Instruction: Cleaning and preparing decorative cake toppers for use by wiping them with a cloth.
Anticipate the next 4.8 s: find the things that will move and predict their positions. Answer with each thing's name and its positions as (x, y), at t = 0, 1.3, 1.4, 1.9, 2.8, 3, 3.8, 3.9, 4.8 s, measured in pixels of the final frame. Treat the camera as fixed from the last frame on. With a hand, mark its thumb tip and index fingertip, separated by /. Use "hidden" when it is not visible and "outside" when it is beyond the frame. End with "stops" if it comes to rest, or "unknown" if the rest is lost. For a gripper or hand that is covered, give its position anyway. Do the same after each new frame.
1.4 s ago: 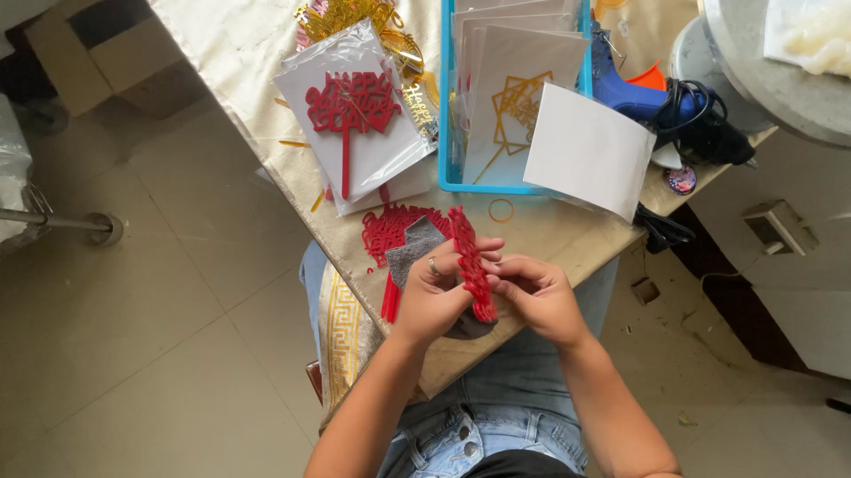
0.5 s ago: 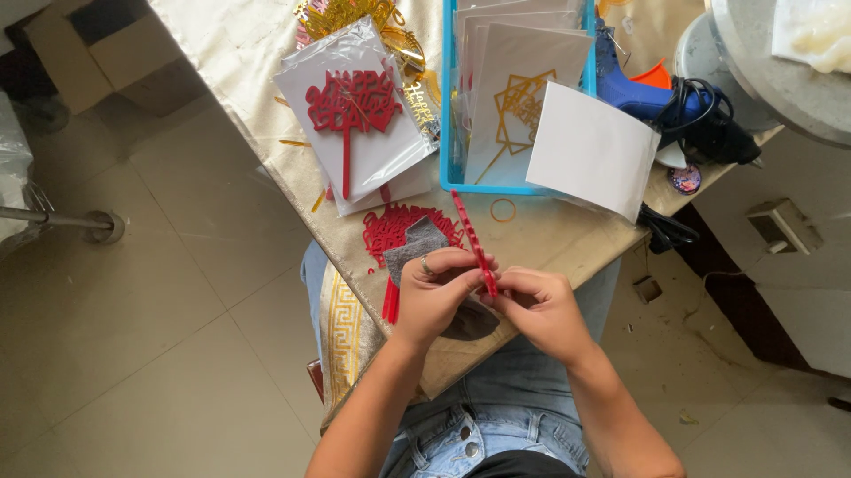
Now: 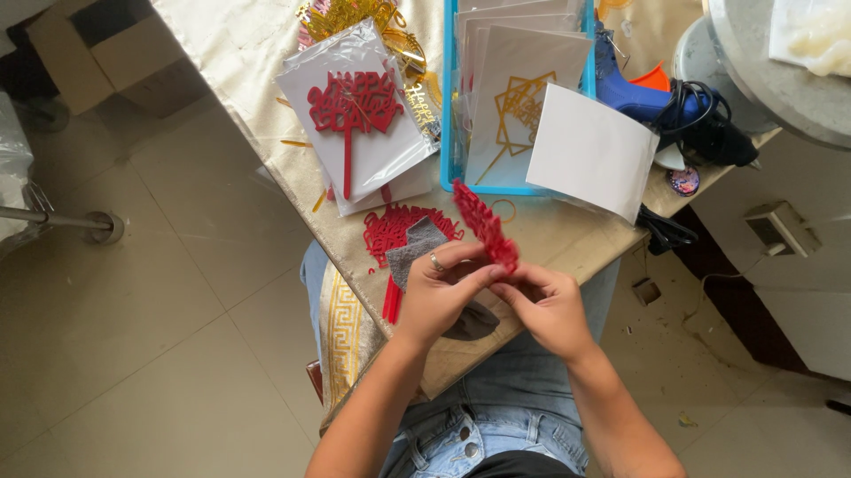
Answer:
red Happy Valentine's Day cake topper with hearts: (488, 232) (478, 229) (479, 229) (479, 226) (485, 226) (483, 227) (487, 233) (485, 235) (472, 244)
left hand: (491, 273)/(488, 251) (486, 264)/(491, 249) (485, 263)/(489, 250) (490, 265)/(493, 249) (489, 265)/(494, 252) (493, 269)/(497, 255) (490, 271)/(496, 256) (490, 273)/(492, 259) (485, 277)/(482, 268)
right hand: (498, 289)/(494, 273) (504, 286)/(501, 271) (503, 287)/(499, 270) (502, 288)/(502, 276) (502, 288)/(501, 280) (503, 290)/(506, 283) (504, 303)/(514, 298) (503, 304)/(512, 298) (497, 316)/(505, 309)

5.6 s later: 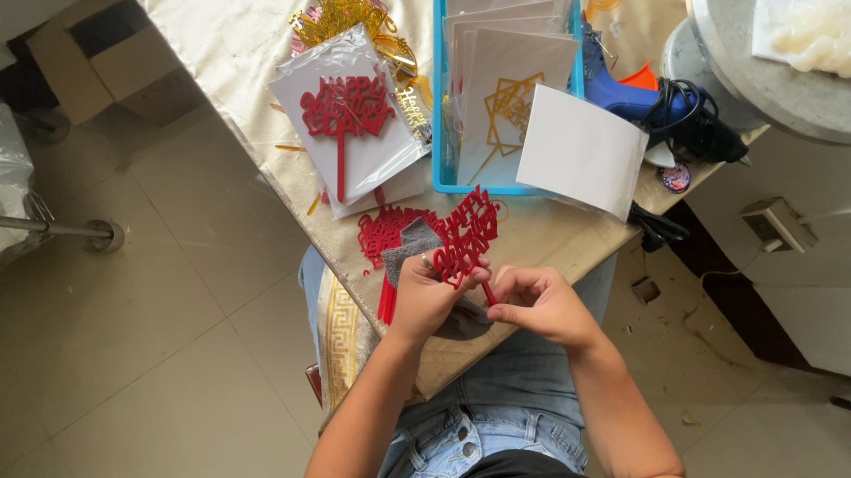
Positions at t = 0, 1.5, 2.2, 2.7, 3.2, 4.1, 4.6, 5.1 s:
red Happy Valentine's Day cake topper with hearts: (468, 242) (476, 243) (488, 247) (509, 240) (533, 246) (547, 228) stops
gray cleaning cloth: (412, 248) (412, 248) (412, 248) (412, 248) (412, 248) (425, 253) (428, 264) (478, 271)
left hand: (479, 274)/(478, 266) (487, 276)/(486, 267) (494, 280)/(496, 271) (478, 262)/(463, 215) (457, 249)/(447, 211) (345, 272)/(367, 302) (346, 287)/(369, 315) (356, 281)/(374, 307)
right hand: (492, 315)/(501, 310) (500, 315)/(500, 314) (502, 296)/(497, 288) (525, 291)/(522, 289) (549, 293)/(545, 292) (430, 327)/(435, 269) (448, 298)/(433, 260) (540, 245)/(498, 236)

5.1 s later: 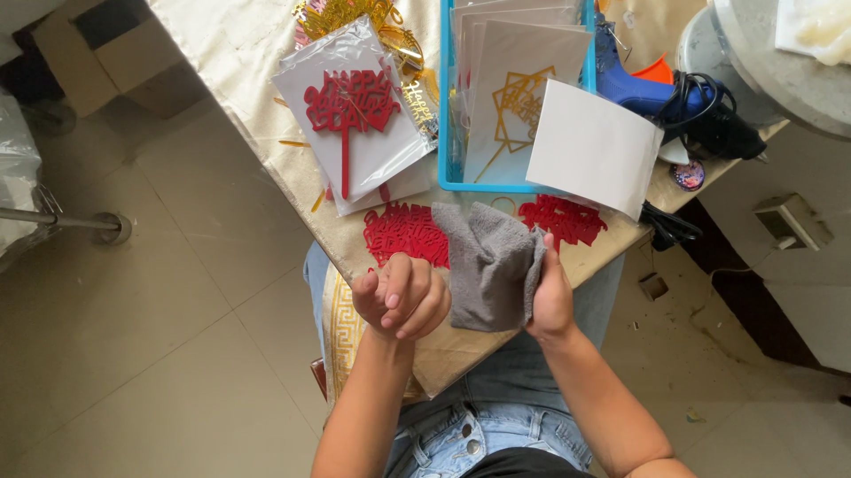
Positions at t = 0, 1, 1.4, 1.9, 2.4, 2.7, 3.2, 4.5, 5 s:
left hand: (367, 278)/(385, 304) (378, 262)/(393, 289) (402, 249)/(414, 281) (416, 244)/(429, 275) stops
right hand: (552, 240)/(509, 231) (534, 248)/(503, 253) stops

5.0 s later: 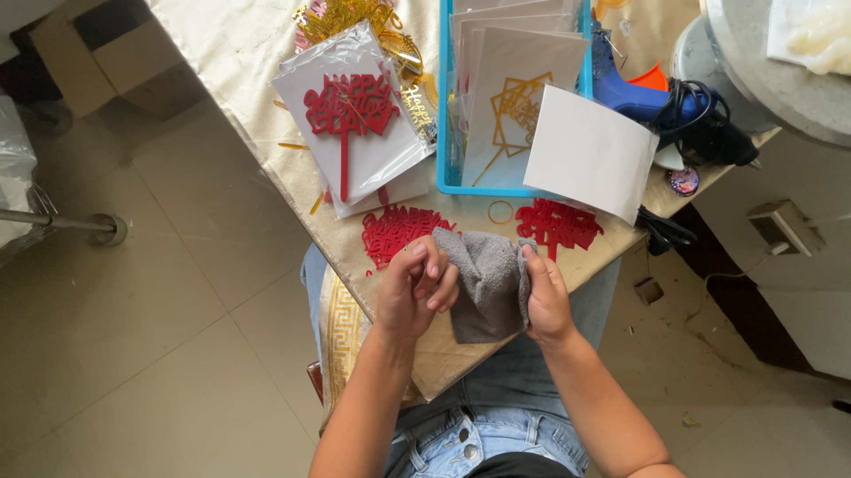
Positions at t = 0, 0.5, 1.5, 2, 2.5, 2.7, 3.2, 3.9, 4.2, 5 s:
gray cleaning cloth: (485, 283) (488, 283) (488, 283) (487, 282) (487, 283) (488, 282) (487, 284) (480, 301) stops
red Happy Valentine's Day cake topper with swirls: (407, 232) (407, 232) (407, 232) (407, 232) (407, 232) (407, 232) (407, 232) (407, 232) (413, 238) (425, 257)
left hand: (419, 243)/(426, 274) (420, 241)/(427, 274) (419, 241)/(426, 274) (417, 243)/(425, 274) (417, 243)/(425, 274) (418, 242)/(425, 275) (419, 244)/(428, 276) (394, 271)/(378, 255) (401, 274)/(390, 254) (384, 274)/(375, 253)
right hand: (531, 250)/(504, 257) (531, 248)/(504, 255) (531, 249)/(503, 253) (531, 248)/(503, 254) (531, 249)/(504, 254) (530, 249)/(503, 254) (529, 246)/(501, 252) (513, 251)/(489, 271) stops

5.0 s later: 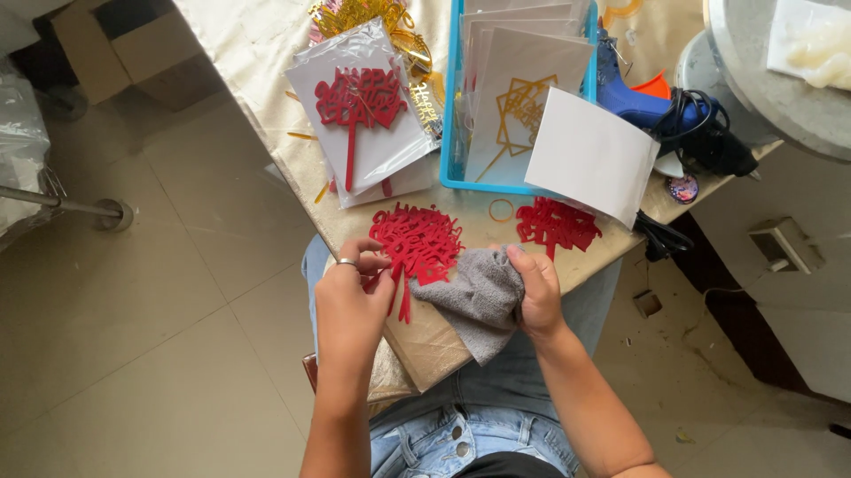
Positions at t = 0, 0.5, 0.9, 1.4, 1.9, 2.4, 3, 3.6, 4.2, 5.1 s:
gray cleaning cloth: (479, 299) (481, 300) (482, 301) (480, 296) (514, 258) (515, 261) (430, 277) (436, 260) (459, 242) (458, 251)
red Happy Valentine's Day cake topper with swirls: (425, 252) (430, 260) (429, 260) (422, 247) (484, 266) (482, 283) (455, 253) (458, 249) hidden hidden
left hand: (385, 268)/(377, 246) (396, 281)/(391, 262) (396, 278)/(390, 268) (383, 274)/(372, 246) (459, 310)/(466, 261) (480, 296)/(475, 258) (395, 261)/(445, 205) (401, 266)/(447, 213) (422, 256)/(465, 248) (434, 275)/(465, 253)
right hand: (514, 249)/(488, 265) (514, 246)/(487, 267) (515, 247)/(488, 268) (525, 248)/(495, 255) (519, 277)/(522, 232) (496, 302)/(519, 252) (415, 372)/(442, 271) (412, 348)/(434, 249) (437, 305)/(435, 248) (440, 321)/(442, 242)

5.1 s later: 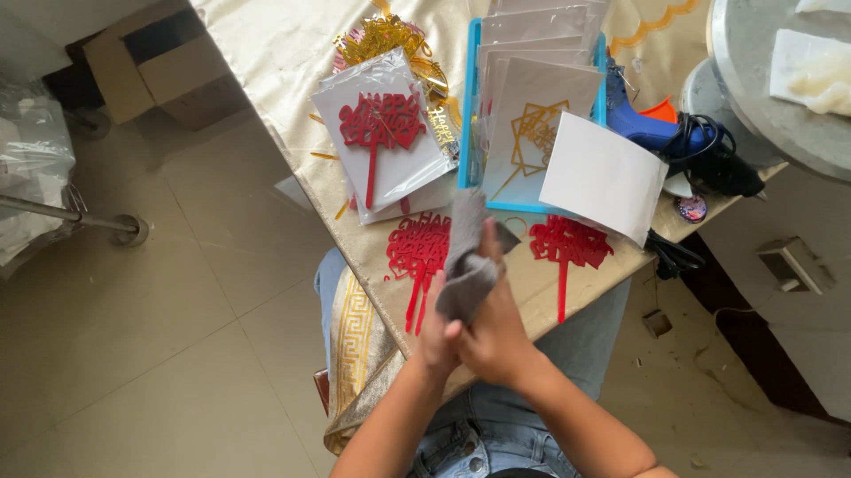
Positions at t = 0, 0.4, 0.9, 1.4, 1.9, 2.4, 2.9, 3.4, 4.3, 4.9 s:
gray cleaning cloth: (469, 262) (473, 262) (449, 313) (609, 277) (523, 307) (523, 292) (515, 305) (516, 295) (477, 314) (519, 325)
red Happy Valentine's Day cake topper with swirls: hidden hidden (452, 245) (448, 253) (476, 273) (484, 280) (469, 273) (457, 268) (447, 274) (493, 300)
left hand: (444, 285)/(474, 264) (441, 263)/(481, 255) (417, 265)/(435, 206) (432, 255)/(433, 216) (470, 273)/(473, 245) (491, 287)/(496, 272) (468, 272)/(465, 253) (451, 264)/(456, 246) (422, 276)/(471, 222) (490, 302)/(497, 235)
right hand: (452, 327)/(454, 253) (444, 333)/(447, 280) (440, 364)/(432, 335) (643, 310)/(615, 267) (499, 315)/(484, 292) (493, 298)/(493, 279) (481, 313)/(489, 287) (494, 317)/(499, 301) (486, 323)/(497, 263) (534, 357)/(510, 259)

